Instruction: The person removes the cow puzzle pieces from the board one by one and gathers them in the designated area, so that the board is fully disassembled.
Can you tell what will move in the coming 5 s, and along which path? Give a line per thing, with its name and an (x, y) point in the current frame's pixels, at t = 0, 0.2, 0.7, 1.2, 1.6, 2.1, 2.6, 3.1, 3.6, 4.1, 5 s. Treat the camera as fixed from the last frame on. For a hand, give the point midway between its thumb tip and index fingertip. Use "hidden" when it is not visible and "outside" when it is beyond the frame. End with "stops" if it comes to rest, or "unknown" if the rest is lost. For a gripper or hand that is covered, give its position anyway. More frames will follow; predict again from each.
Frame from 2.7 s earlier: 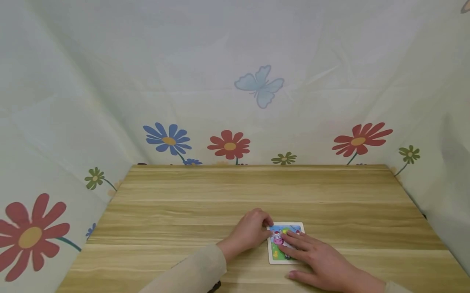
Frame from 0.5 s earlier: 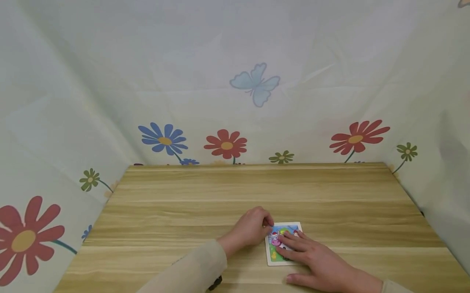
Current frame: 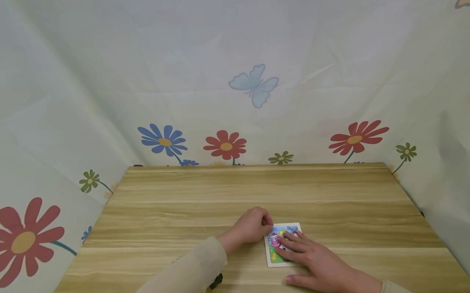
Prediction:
blue puzzle piece with cow head: (274, 231) (274, 231) (274, 231) (272, 230) (264, 221) (243, 218) (217, 212) (201, 208) (195, 206) stops
left hand: (266, 226) (266, 226) (266, 225) (266, 223) (259, 215) (240, 210) (214, 205) (199, 201) (194, 200) (195, 199) (226, 200)

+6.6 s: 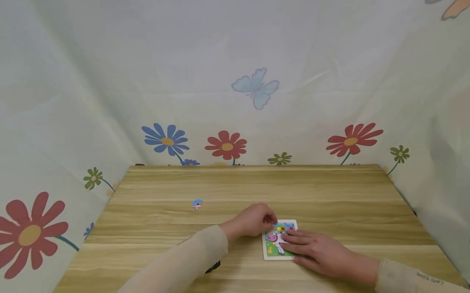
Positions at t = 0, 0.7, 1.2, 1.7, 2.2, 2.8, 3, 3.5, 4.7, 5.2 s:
blue puzzle piece with yellow and red patches: (280, 228) (280, 228) (280, 229) (281, 228) (281, 228) (259, 214) (245, 209) (222, 203) (215, 204) (214, 203)
left hand: (269, 223) (269, 223) (270, 222) (271, 221) (271, 221) (250, 209) (238, 204) (216, 196) (210, 201) (210, 202)

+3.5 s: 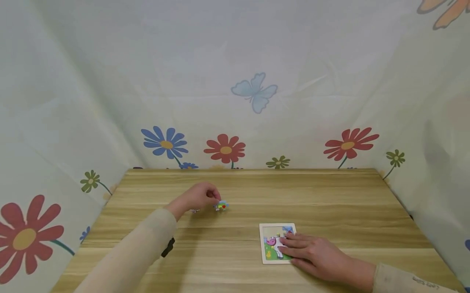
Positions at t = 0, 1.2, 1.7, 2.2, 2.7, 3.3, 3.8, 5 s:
left hand: (215, 200) (208, 205) (209, 205) (204, 197) (207, 196) (243, 206) (268, 217) (276, 230)

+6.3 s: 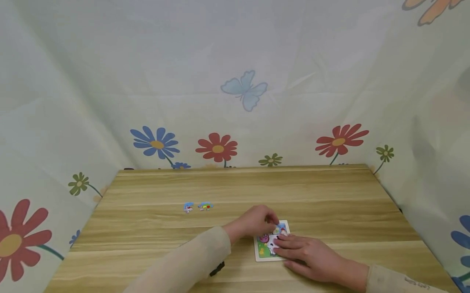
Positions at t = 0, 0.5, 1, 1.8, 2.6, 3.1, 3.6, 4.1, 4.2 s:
blue puzzle piece with red-roofed house: (281, 229) (282, 228) (281, 228) (274, 219) (230, 206) (224, 205) stops
left hand: (270, 225) (271, 222) (271, 222) (265, 212) (224, 200) (219, 199) (218, 200) (219, 204) (219, 204)

